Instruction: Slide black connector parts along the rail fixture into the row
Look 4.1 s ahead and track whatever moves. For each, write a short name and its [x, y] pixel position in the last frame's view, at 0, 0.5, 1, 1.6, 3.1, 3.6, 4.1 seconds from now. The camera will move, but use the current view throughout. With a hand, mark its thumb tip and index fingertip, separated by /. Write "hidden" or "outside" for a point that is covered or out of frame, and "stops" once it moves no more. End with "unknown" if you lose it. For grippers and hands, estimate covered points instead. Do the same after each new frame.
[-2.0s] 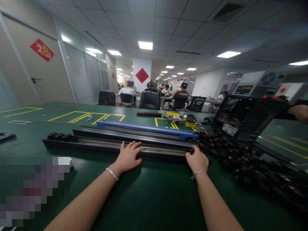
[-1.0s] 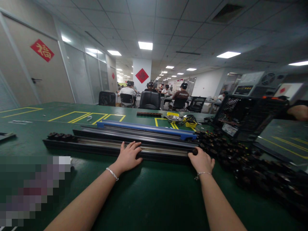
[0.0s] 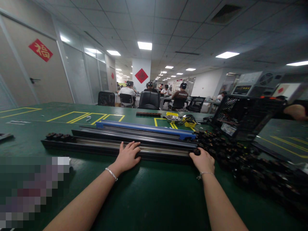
small black connector part: [197, 152] [199, 152] [199, 152] [202, 152] [208, 153] [209, 154] [212, 154]
right hand: [193, 153]/[198, 149] [195, 153]/[199, 149] [195, 153]/[199, 149] [198, 153]/[201, 149] [203, 154]/[207, 151] [206, 154]/[209, 150] [208, 155]/[212, 152]

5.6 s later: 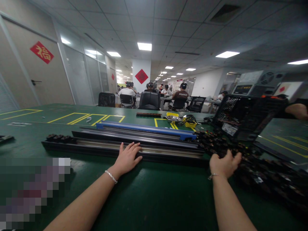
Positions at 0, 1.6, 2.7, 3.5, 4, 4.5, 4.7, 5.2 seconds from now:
small black connector part: [69, 139] [69, 139] [69, 139] [72, 140] [73, 141] [78, 141] [79, 141] [84, 142]
right hand: [216, 155]/[226, 150] [205, 157]/[199, 151] [206, 158]/[200, 152] [206, 157]/[199, 151] [205, 157]/[199, 151] [203, 156]/[198, 151] stops

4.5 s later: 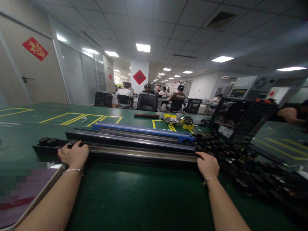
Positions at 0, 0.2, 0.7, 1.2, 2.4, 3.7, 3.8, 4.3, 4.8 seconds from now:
small black connector part: [71, 145] [73, 145] [78, 146] [81, 145] [89, 145] [101, 145] [101, 145] [106, 146] [109, 146]
left hand: [85, 145]/[80, 142] [84, 145]/[82, 142] [85, 144]/[78, 139] [86, 145]/[79, 144] [95, 144]/[88, 144] [105, 146]/[99, 146] [106, 147]/[100, 146] [110, 147]/[104, 146] [112, 147]/[107, 147]

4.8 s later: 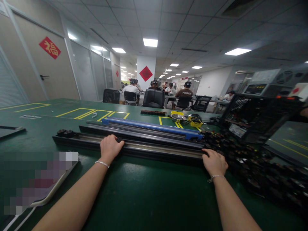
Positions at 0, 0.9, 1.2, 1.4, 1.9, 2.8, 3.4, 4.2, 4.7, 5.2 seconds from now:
small black connector part: [119, 140] [124, 141] [126, 141] [126, 141] [128, 141] [132, 142] [136, 144] [139, 145] [142, 145] [143, 145]
left hand: [122, 141]/[117, 140] [126, 142]/[122, 141] [129, 142]/[124, 142] [129, 142]/[125, 142] [131, 142]/[126, 142] [136, 144]/[129, 145] [135, 143]/[133, 145] [137, 144]/[135, 147] [140, 147]/[140, 146] [141, 149]/[142, 146]

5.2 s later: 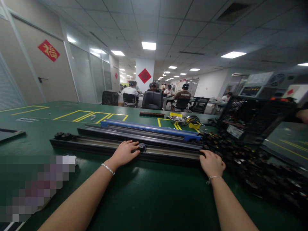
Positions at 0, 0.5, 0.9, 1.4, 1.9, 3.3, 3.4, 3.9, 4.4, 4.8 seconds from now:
small black connector part: [142, 147] [143, 148] [144, 147] [146, 147] [148, 148] [151, 149] [151, 149] [154, 149] [156, 149] [157, 150]
right hand: [204, 156]/[200, 152] [199, 154]/[195, 150] [169, 155]/[165, 150] [155, 162]/[148, 152] [156, 161]/[149, 152] [162, 159]/[153, 153] [162, 160]/[154, 153] [164, 160]/[156, 153] [167, 159]/[158, 153] [169, 160]/[159, 154]

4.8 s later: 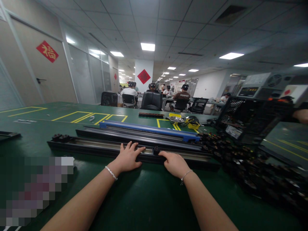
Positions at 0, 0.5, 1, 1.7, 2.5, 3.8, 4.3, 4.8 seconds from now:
small black connector part: [156, 151] [157, 151] [160, 151] [165, 151] [167, 151] [169, 151] stops
right hand: [168, 161]/[158, 155] [169, 161]/[160, 156] [169, 160]/[162, 156] [166, 154]/[166, 158] [164, 152]/[165, 148] [167, 152]/[168, 150] [169, 152]/[170, 150] [169, 152]/[171, 150]

